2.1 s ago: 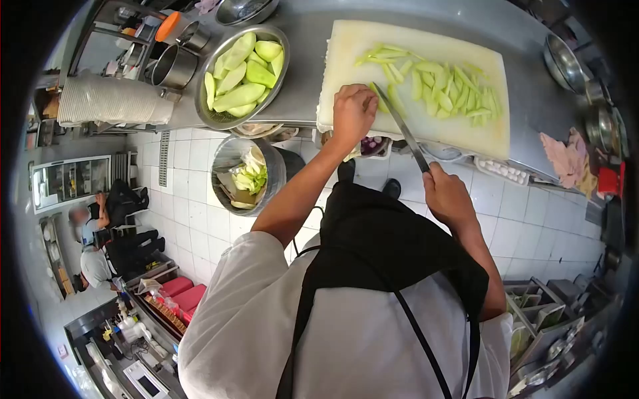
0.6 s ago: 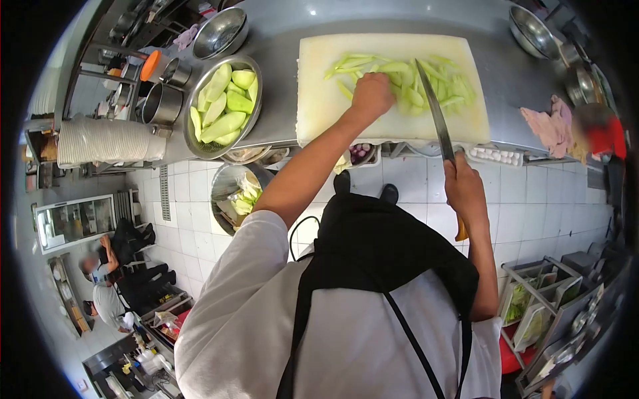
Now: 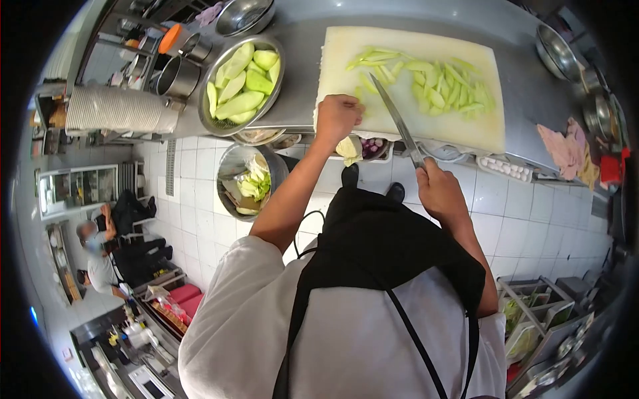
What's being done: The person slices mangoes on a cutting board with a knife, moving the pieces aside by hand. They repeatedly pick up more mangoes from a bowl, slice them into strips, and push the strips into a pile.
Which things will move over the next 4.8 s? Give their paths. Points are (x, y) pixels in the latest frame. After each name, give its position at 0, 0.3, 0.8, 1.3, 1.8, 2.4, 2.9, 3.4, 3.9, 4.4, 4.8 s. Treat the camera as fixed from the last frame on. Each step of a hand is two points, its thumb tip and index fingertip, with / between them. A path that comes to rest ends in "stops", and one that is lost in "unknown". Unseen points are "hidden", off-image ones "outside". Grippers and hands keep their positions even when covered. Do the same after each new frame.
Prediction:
long knife with orange handle: (407, 138) (401, 143) (396, 144) (405, 117) (473, 135) (444, 139) (398, 135) (416, 155) (401, 139) (391, 128) (438, 118)
small mango slice: hidden hidden hidden hidden hidden (367, 87) (354, 99) (364, 95) (360, 97) (360, 95) hidden
left hand: (361, 110)/(357, 104) (355, 111)/(354, 105) (359, 108)/(359, 103) (364, 114)/(361, 105) (421, 87)/(431, 78) (363, 81)/(360, 81) (353, 97)/(351, 92) (363, 100)/(358, 93) (359, 97)/(356, 93) (360, 99)/(358, 94) (369, 84)/(368, 75)
right hand: (420, 171)/(424, 166) (414, 173)/(419, 172) (411, 176)/(417, 174) (416, 142)/(420, 136) (472, 162)/(472, 169) (450, 170)/(452, 174) (414, 163)/(421, 164) (432, 185)/(438, 186) (417, 170)/(423, 169) (409, 156)/(410, 150) (445, 144)/(449, 141)

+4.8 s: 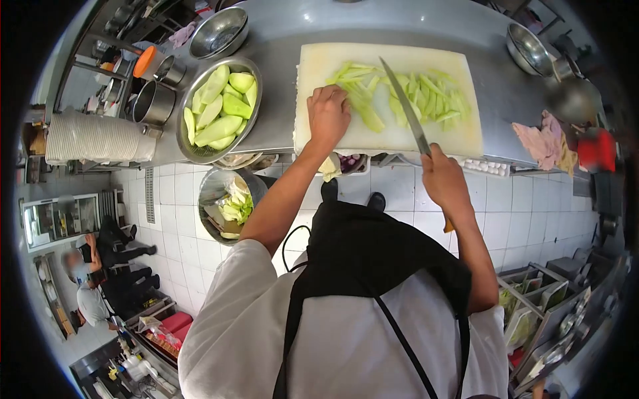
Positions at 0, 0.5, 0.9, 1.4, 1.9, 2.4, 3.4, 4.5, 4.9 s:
long knife with orange handle: (417, 132) (452, 164) (435, 155) (380, 157) (373, 156) (375, 134) (469, 155) (366, 127) (390, 124)
small mango slice: hidden hidden (360, 76) (334, 117) (336, 121) (336, 121) hidden hidden hidden
left hand: (347, 103)/(346, 94) (393, 86)/(401, 76) (352, 76)/(352, 65) (322, 117)/(320, 111) (328, 115)/(328, 111) (329, 115)/(328, 112) (399, 117)/(387, 92) (278, 124)/(269, 111) (224, 127)/(211, 118)
right hand: (426, 156)/(430, 153) (451, 192)/(452, 198) (439, 186)/(442, 188) (399, 187)/(403, 182) (392, 185)/(397, 183) (387, 157)/(390, 150) (468, 180)/(464, 185) (368, 149)/(371, 138) (392, 149)/(392, 144)

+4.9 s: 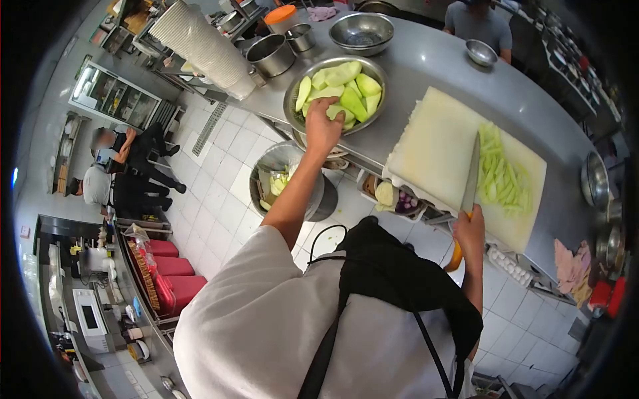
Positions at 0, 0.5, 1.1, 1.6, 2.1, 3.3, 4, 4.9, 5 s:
long knife with orange handle: (470, 191) (462, 190) (441, 199) (457, 206) (467, 221) (458, 213) (465, 212) (466, 216) (466, 217)
large peeled green mango piece: (342, 73) (349, 70) (356, 64) (443, 112) (436, 151) (456, 138) (455, 151) (446, 154) (447, 148)
left hand: (342, 114)/(335, 100) (344, 73)/(340, 64) (352, 69)/(351, 58) (434, 117)/(442, 106) (418, 158)/(428, 143) (461, 154)/(453, 139) (459, 151)/(455, 144) (446, 142)/(453, 141) (447, 136)/(455, 136)
right hand: (462, 211)/(464, 207) (456, 215)/(463, 208) (427, 220)/(434, 221) (448, 226)/(455, 221) (460, 242)/(468, 234) (455, 234)/(461, 226) (462, 232)/(469, 219) (463, 234)/(467, 230) (462, 235)/(467, 230)

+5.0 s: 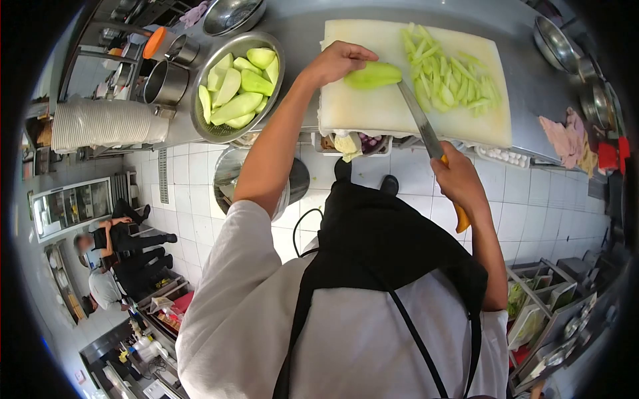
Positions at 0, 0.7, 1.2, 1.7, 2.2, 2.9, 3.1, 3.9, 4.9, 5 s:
large peeled green mango piece: (373, 75) (374, 69) (380, 78) (387, 75) (385, 76) (389, 77) stops
left hand: (366, 63)/(375, 57) (366, 83)/(368, 58) (367, 74)/(380, 56) (376, 82)/(386, 70) (372, 72)/(383, 66) (386, 75)/(383, 55) (375, 75)/(382, 55) (384, 91)/(388, 78) (376, 93)/(389, 85) (375, 96)/(388, 86)
right hand: (434, 160)/(438, 151) (438, 178)/(440, 167) (441, 179)/(444, 167) (443, 177)/(446, 166) (445, 177)/(448, 164) (433, 170)/(435, 159) (432, 169)/(435, 155) (440, 179)/(444, 171) (428, 180)/(431, 174) (430, 171)/(433, 165)

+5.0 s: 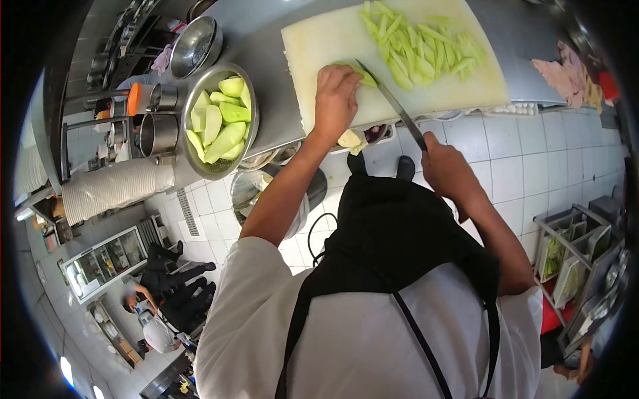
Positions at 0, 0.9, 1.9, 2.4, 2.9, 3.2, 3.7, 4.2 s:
long knife with orange handle: (410, 126) (405, 124) (399, 122) (405, 130) (400, 112) (400, 128) (389, 116) (396, 120)
large peeled green mango piece: (357, 73) (353, 75) (351, 74) (344, 72) (343, 73) (339, 72) stops
left hand: (350, 92)/(359, 78) (354, 87)/(356, 78) (353, 86)/(352, 76) (341, 83)/(343, 74) (340, 84)/(339, 73) (340, 83)/(338, 74) (339, 86)/(337, 75) (330, 80)/(331, 69)
right hand: (427, 155)/(429, 147) (422, 154)/(424, 146) (419, 151)/(419, 140) (428, 165)/(430, 156) (418, 148)/(420, 135) (423, 164)/(426, 154) (407, 145)/(408, 126) (422, 156)/(425, 146)

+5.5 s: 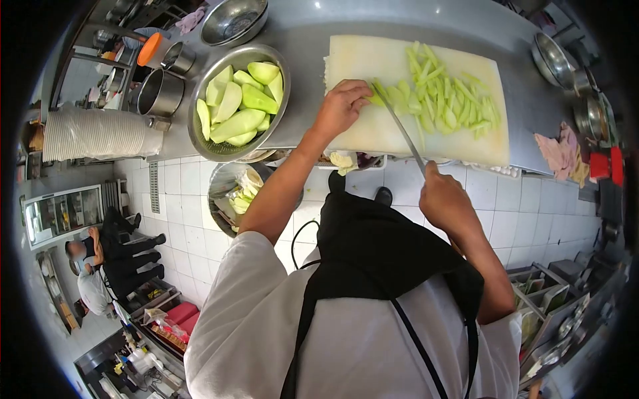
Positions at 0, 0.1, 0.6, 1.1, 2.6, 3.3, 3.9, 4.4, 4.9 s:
long knife with orange handle: (413, 152) (406, 143) (413, 149) (406, 143) (404, 146) (460, 158) (436, 160) (432, 157) (437, 138)
left hand: (364, 101)/(370, 92) (365, 103)/(371, 96) (362, 101)/(369, 95) (362, 101)/(367, 94) (354, 99)/(361, 94) (412, 102)/(417, 93) (408, 104)/(408, 98) (408, 107)/(408, 105) (391, 96)/(392, 88)
right hand: (429, 185)/(432, 176) (418, 172)/(421, 163) (429, 182)/(433, 174) (419, 168)/(423, 165) (418, 172)/(423, 168) (461, 191)/(462, 193) (441, 188)/(444, 185) (438, 185)/(441, 185) (442, 161)/(443, 162)

